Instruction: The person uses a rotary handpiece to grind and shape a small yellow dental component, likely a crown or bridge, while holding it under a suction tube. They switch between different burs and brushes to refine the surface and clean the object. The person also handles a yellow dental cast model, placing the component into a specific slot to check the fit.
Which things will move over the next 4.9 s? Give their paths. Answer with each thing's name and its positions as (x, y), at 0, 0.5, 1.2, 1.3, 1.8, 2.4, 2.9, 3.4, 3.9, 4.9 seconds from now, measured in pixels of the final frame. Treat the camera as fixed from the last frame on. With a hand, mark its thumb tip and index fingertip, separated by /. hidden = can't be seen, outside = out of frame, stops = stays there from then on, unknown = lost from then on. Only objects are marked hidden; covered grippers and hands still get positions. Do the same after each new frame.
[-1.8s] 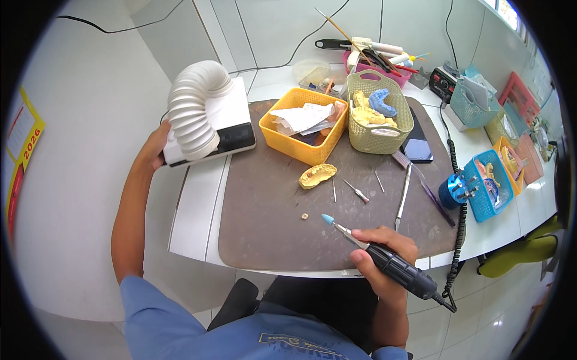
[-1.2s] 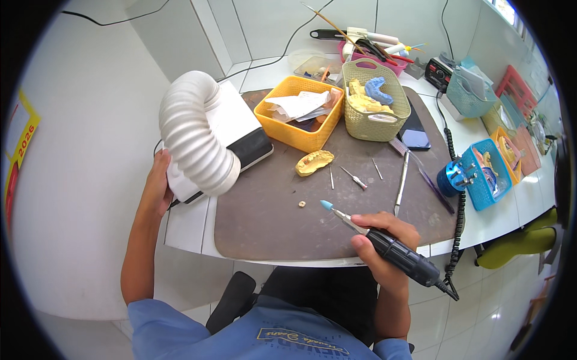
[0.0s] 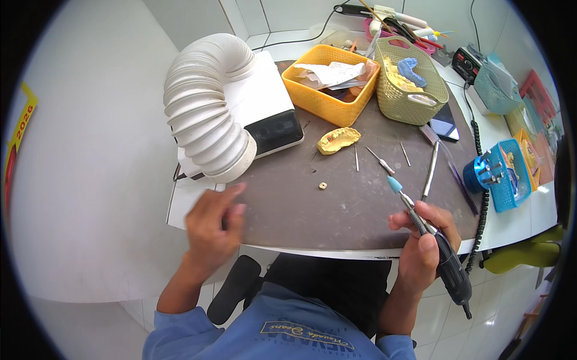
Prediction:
black rotary handpiece with blue tip: (440, 250) (437, 259) (432, 266) (432, 263) (438, 250) (427, 257) (396, 257) (312, 255) stops
small yellow dental crown: (323, 186) (323, 186) (323, 186) (323, 186) (323, 186) hidden hidden (276, 186) stops
left hand: (238, 202)/(238, 177) (283, 193)/(265, 137) (294, 188)/(286, 131) (293, 187)/(285, 131) (299, 181)/(288, 127) (315, 189)/(321, 182) (288, 187)/(294, 184) (276, 190)/(288, 178) (278, 189)/(285, 178) (273, 190)/(286, 187)
right hand: (424, 237)/(418, 202) (404, 238)/(413, 227) (400, 230)/(406, 220) (400, 224)/(405, 216) (408, 208)/(410, 202) (400, 227)/(404, 211) (356, 221)/(366, 204) (283, 214)/(305, 200) (283, 217)/(306, 206) (280, 222)/(297, 205)

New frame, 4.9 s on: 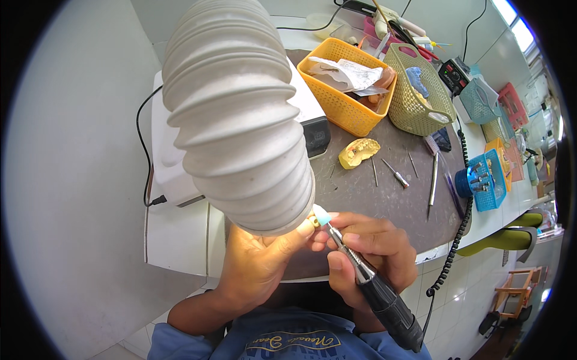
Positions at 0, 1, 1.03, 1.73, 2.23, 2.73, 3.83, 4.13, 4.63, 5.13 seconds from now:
left hand: (306, 221)/(317, 214) (307, 224)/(310, 211) (307, 224)/(310, 211) (312, 226)/(315, 211) (308, 230)/(313, 220) (309, 230)/(313, 220) (301, 223)/(300, 205) (306, 227)/(303, 208) (295, 217)/(309, 207) (298, 218)/(311, 207)

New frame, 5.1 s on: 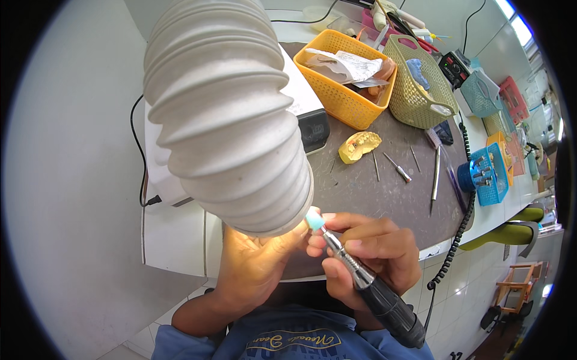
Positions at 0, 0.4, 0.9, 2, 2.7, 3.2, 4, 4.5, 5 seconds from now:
left hand: (296, 216)/(309, 204) (300, 219)/(312, 206) (301, 220)/(306, 207) (307, 225)/(307, 209) (306, 227)/(307, 208) (306, 224)/(308, 205) (305, 228)/(304, 208) (308, 227)/(306, 210) (300, 224)/(310, 210)

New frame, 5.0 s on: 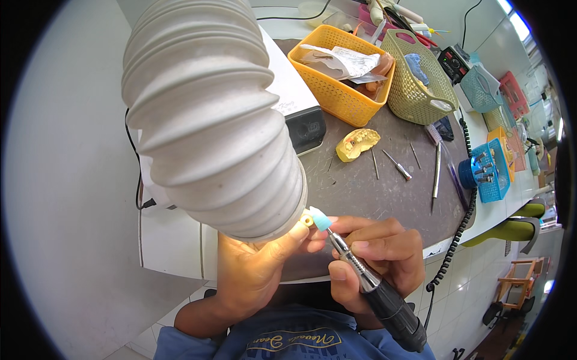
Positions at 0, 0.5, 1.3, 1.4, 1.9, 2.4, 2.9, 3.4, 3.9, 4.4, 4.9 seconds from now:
black rotary handpiece with blue tip: (377, 289) (374, 294) (381, 289) (391, 284) (392, 282) (392, 281) (378, 287) (382, 288) (386, 285) (385, 286) (380, 289)
right hand: (317, 267)/(356, 244) (318, 270)/(353, 247) (328, 275)/(362, 247) (345, 276)/(372, 246) (344, 270)/(365, 246) (344, 271)/(366, 247) (321, 276)/(359, 248) (328, 270)/(363, 246) (335, 268)/(368, 241) (330, 272)/(365, 244) (322, 273)/(362, 247)

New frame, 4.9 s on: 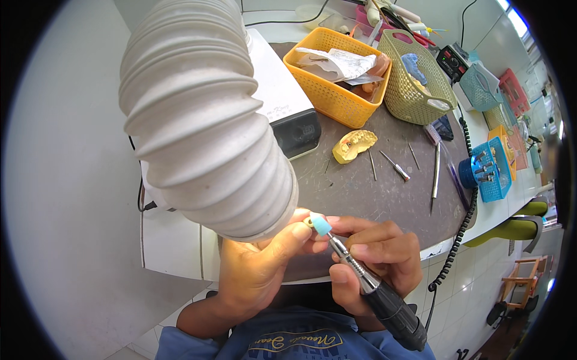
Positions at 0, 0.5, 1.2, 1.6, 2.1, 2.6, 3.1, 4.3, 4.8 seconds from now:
right hand: (318, 273)/(356, 248) (325, 271)/(359, 245) (317, 272)/(355, 246) (317, 274)/(354, 245) (319, 272)/(354, 245) (320, 271)/(355, 247) (322, 271)/(354, 245) (334, 267)/(370, 241) (322, 272)/(361, 247)

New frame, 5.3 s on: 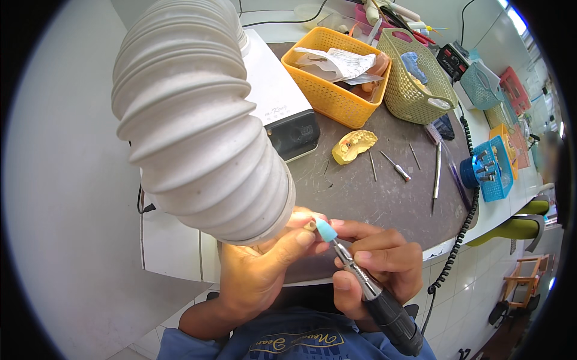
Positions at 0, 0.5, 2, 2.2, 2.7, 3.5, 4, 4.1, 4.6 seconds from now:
black rotary handpiece with blue tip: (376, 296) (381, 299) (495, 279) (490, 282) (501, 284) (435, 167) stops
small yellow dental crown: (310, 226) (315, 231) hidden hidden hidden hidden hidden hidden (279, 207)
left hand: (304, 232)/(303, 215) (308, 233)/(306, 215) (293, 234)/(292, 234) (285, 228)/(287, 229) (275, 221)/(279, 219) (270, 229)/(271, 221) (281, 211)/(278, 212) (280, 211)/(274, 209) (268, 236)/(242, 192)
right hand: (322, 277)/(362, 252) (329, 283)/(371, 252) (471, 265)/(466, 268) (477, 268)/(474, 261) (501, 278)/(501, 248) (422, 181)/(431, 155) (447, 167)/(454, 155) (453, 162)/(457, 158) (455, 158)/(455, 150)

